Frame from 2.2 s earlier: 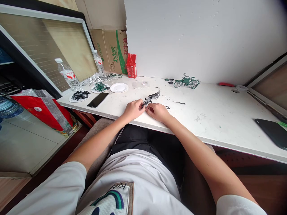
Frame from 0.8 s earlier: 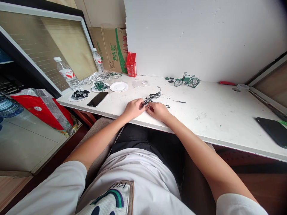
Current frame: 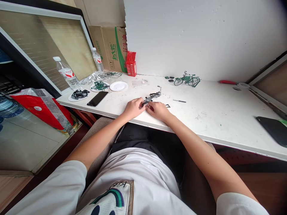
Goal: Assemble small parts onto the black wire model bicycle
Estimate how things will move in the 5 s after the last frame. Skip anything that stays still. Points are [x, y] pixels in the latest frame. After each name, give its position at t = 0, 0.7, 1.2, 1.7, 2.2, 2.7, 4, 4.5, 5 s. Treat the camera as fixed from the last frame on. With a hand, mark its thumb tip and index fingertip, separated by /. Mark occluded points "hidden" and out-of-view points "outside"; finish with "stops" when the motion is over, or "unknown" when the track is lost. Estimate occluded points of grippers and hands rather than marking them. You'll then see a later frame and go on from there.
left hand: [144, 106]/[143, 106] [144, 106]/[143, 105] [144, 106]/[143, 105] [144, 106]/[143, 106] [144, 105]/[142, 105] [143, 105]/[141, 106] [144, 104]/[141, 106] [144, 104]/[140, 102] [142, 103]/[142, 99]
right hand: [147, 107]/[148, 108] [147, 107]/[149, 109] [147, 107]/[148, 109] [147, 107]/[149, 109] [147, 105]/[148, 109] [147, 104]/[149, 106] [149, 101]/[150, 103] stops

